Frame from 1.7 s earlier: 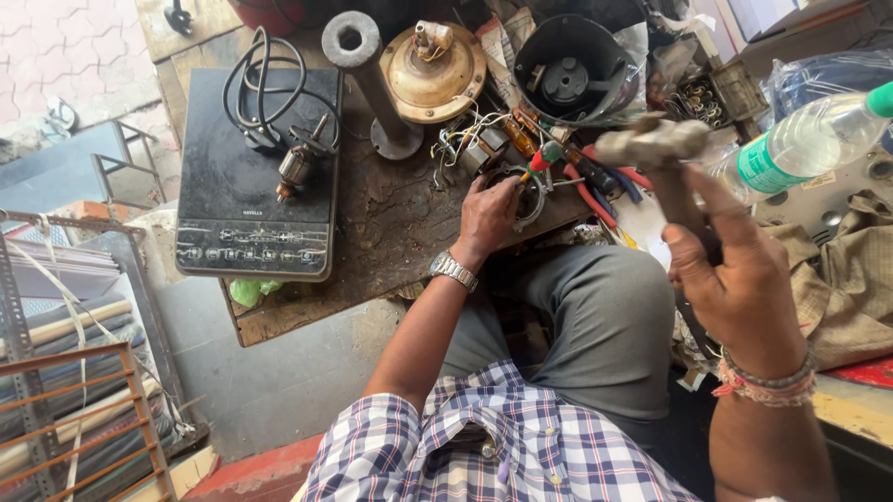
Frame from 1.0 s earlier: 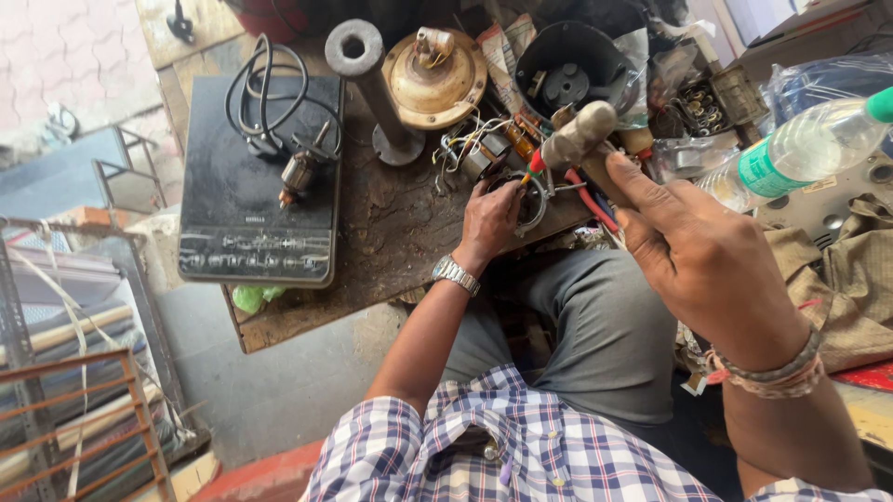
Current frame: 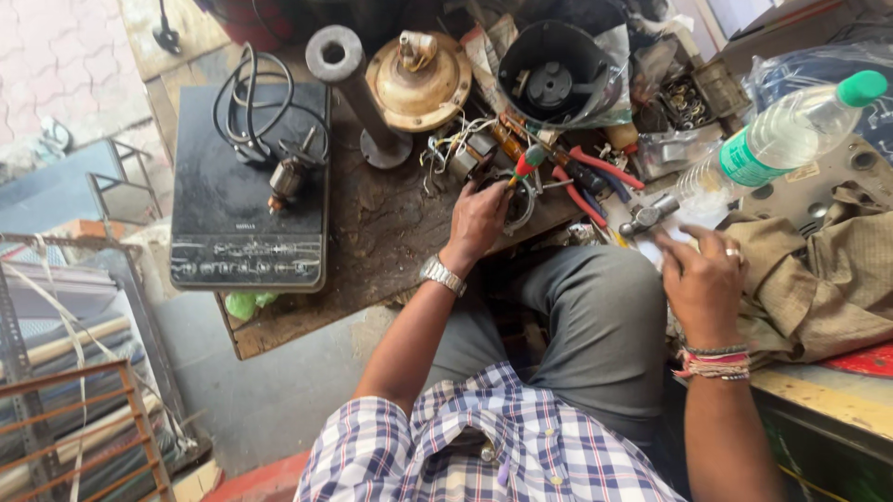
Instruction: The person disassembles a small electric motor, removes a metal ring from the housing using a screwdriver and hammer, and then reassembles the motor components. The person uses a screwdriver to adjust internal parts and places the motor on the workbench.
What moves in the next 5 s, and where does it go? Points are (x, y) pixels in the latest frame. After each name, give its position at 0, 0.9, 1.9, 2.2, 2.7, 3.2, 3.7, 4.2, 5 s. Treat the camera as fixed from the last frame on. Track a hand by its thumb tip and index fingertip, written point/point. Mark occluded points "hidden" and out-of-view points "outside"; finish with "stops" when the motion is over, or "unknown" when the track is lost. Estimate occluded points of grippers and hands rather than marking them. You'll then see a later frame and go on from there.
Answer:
ball-peen hammer with wooden handle: (659, 234) (644, 245) (657, 239) (653, 231) (580, 195) (567, 154) (585, 115) (560, 142) (611, 149)
red and green screwdriver: (519, 173) (473, 193) (492, 178) (501, 186) (506, 172) (509, 165) (506, 165) (506, 167) (495, 173)
right hand: (665, 256)/(660, 241) (626, 209)/(627, 196) (657, 268)/(670, 239) (649, 255)/(661, 222) (601, 263)/(605, 203) (592, 218)/(592, 157) (604, 190)/(605, 126) (586, 196)/(577, 142) (623, 199)/(641, 153)

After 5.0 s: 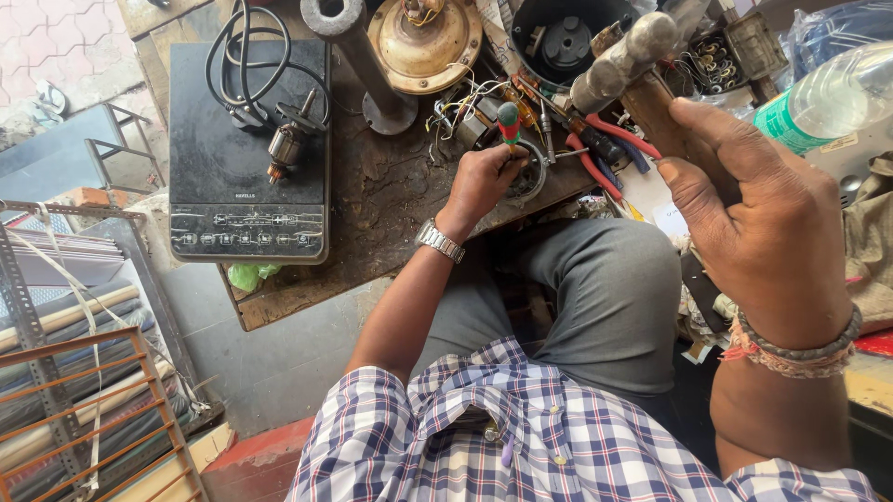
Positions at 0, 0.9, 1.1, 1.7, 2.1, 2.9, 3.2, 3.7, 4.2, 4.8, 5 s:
ball-peen hammer with wooden handle: (647, 103) (600, 112) (575, 122) (611, 91) (617, 138) (661, 107) (586, 90) (637, 105) (623, 134) (619, 115) (643, 118)
red and green screwdriver: (509, 137) (517, 146) (521, 138) (529, 126) (512, 118) (523, 128) (531, 120) (510, 132) (526, 138) (521, 127) (503, 127)
left hand: (524, 163)/(525, 151) (525, 162)/(525, 151) (528, 160)/(524, 152) (530, 157)/(527, 150) (526, 154)/(525, 143) (520, 164)/(518, 156) (521, 163)/(518, 156) (519, 160)/(515, 151) (523, 161)/(509, 161) (520, 161)/(505, 163) (521, 160)/(514, 156)
right hand: (658, 162)/(683, 108) (622, 175)/(632, 116) (614, 188)/(617, 125) (619, 168)/(622, 109) (631, 198)/(658, 138) (676, 187)/(706, 122) (619, 161)/(620, 93) (645, 162)/(673, 102) (643, 198)/(666, 140) (635, 188)/(654, 127) (648, 180)/(674, 126)

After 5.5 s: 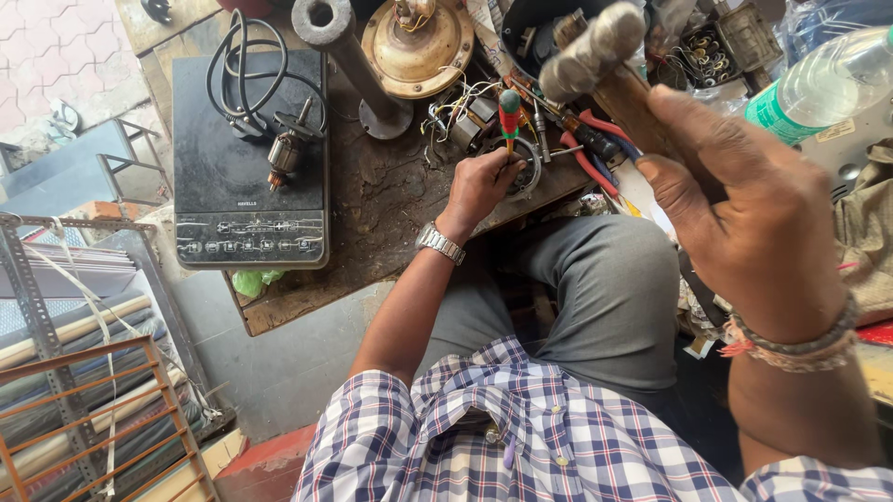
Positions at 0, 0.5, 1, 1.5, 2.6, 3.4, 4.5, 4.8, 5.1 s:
ball-peen hammer with wooden handle: (625, 95) (555, 113) (637, 133) (725, 100) (705, 246) stops
red and green screwdriver: (509, 132) (499, 119) (505, 141) (512, 136) (488, 188) (609, 116) (583, 136) stops
left hand: (522, 164)/(513, 162) (519, 164)/(514, 156) (515, 161)/(511, 153) (517, 162)/(506, 159) (486, 222)/(483, 214) (502, 201)/(485, 175) (498, 213)/(455, 137) (495, 207)/(455, 140) (493, 205)/(468, 148)
right hand: (647, 166)/(671, 105) (584, 168)/(584, 113) (644, 179)/(661, 135) (684, 174)/(744, 110) (581, 229)/(600, 180) (589, 114)/(585, 122) (563, 141)/(560, 145) stops

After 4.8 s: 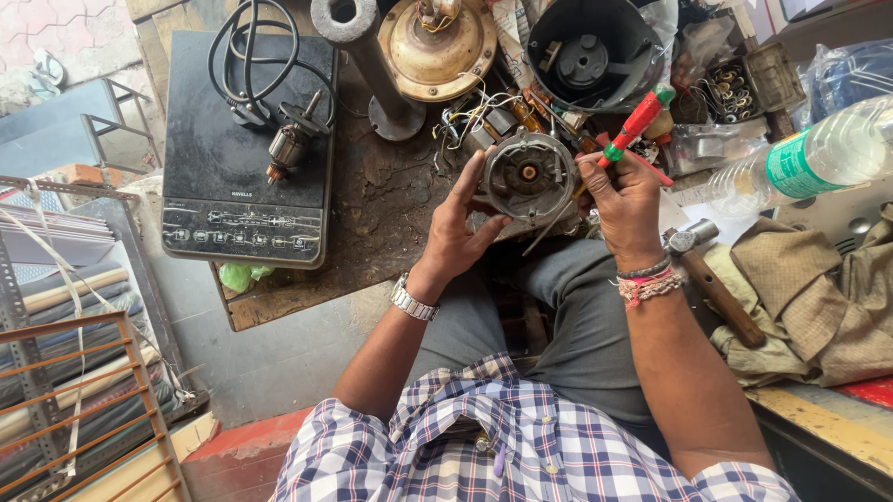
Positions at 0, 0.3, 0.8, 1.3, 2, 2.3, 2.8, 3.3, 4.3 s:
red and green screwdriver: (607, 159) (607, 160) (602, 164) (627, 156) (631, 161) (610, 175) (568, 206) (585, 192) (546, 183)
round metal motor end housing: (529, 176) (534, 177) (527, 181) (493, 180) (489, 185) (496, 211) (470, 211) (500, 201) (504, 202)
left hand: (510, 222)/(479, 151) (508, 221)/(493, 163) (513, 233)/(518, 199) (449, 187)/(499, 203) (447, 193)/(495, 209) (464, 206)/(497, 224) (478, 227)/(444, 194) (511, 224)/(483, 177) (512, 222)/(487, 176)
right hand: (583, 165)/(580, 165) (584, 162)/(580, 162) (577, 167)/(575, 168) (608, 148)/(605, 153) (608, 154)/(605, 150) (585, 175)/(589, 169) (552, 201)/(548, 190) (568, 188)/(570, 180) (522, 186)/(529, 180)

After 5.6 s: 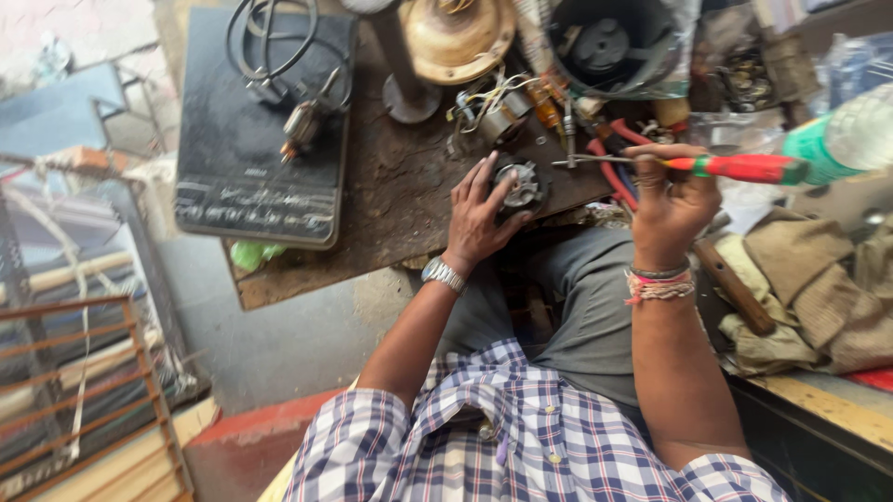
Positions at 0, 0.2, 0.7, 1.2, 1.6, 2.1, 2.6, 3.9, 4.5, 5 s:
red and green screwdriver: (684, 165) (769, 184) (748, 170) (741, 170) (767, 159) (743, 169) (713, 182) stops
round metal motor end housing: (518, 187) (526, 187) (531, 186) (533, 183) (542, 193) (557, 191) (539, 183) (529, 187) (629, 142) (648, 126)
left hand: (526, 214)/(512, 173) (523, 210)/(522, 181) (495, 182)/(517, 182) (493, 177)/(534, 186) (502, 190)/(517, 194) (507, 177)/(524, 193) (503, 176)/(503, 172) (512, 181)/(503, 165) (629, 135)/(610, 114) (502, 210)/(495, 202)
right hand: (644, 152)/(656, 150) (752, 156)/(752, 156) (733, 146)/(733, 143) (732, 150)/(740, 144) (801, 160)/(791, 141) (727, 149)/(693, 138) outside (591, 111)/(603, 91) (673, 86)/(692, 66) (645, 98)/(656, 79)

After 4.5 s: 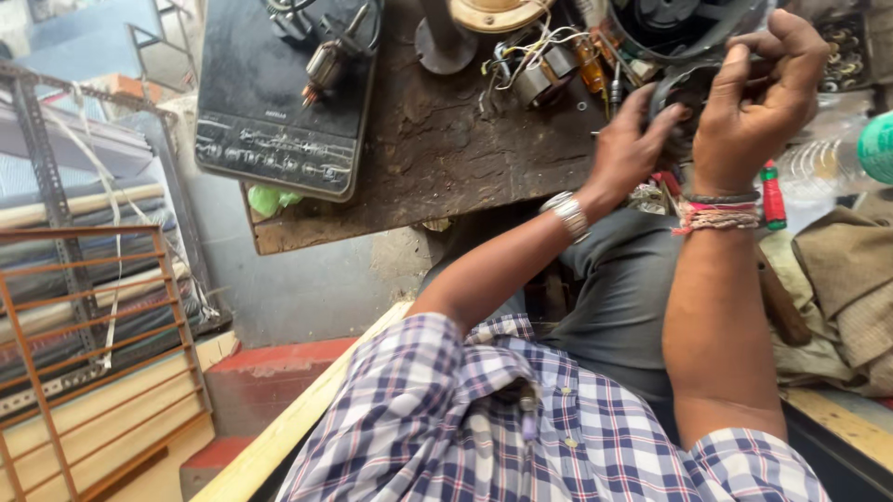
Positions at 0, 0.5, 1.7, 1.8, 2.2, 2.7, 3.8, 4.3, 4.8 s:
round metal motor end housing: (681, 109) (709, 89) stops
motor armature with bracket: (328, 63) (328, 63) (545, 111) (559, 88) (571, 81) stops
left hand: (678, 107)/(660, 81) (527, 177)/(520, 167) (512, 131)/(531, 79) (494, 132)/(489, 74) (448, 199)/(439, 194) (453, 190)/(439, 182) (435, 187)/(427, 181) (446, 186)/(430, 183) (443, 188)/(427, 182)
right hand: (740, 51)/(767, 29) (705, 63)/(722, 40) (547, 142)/(560, 89) (568, 119)/(579, 76) (591, 102)/(597, 70) (593, 107)/(599, 72) (595, 98)/(609, 66) (595, 100)/(608, 66) (590, 103)/(605, 69)

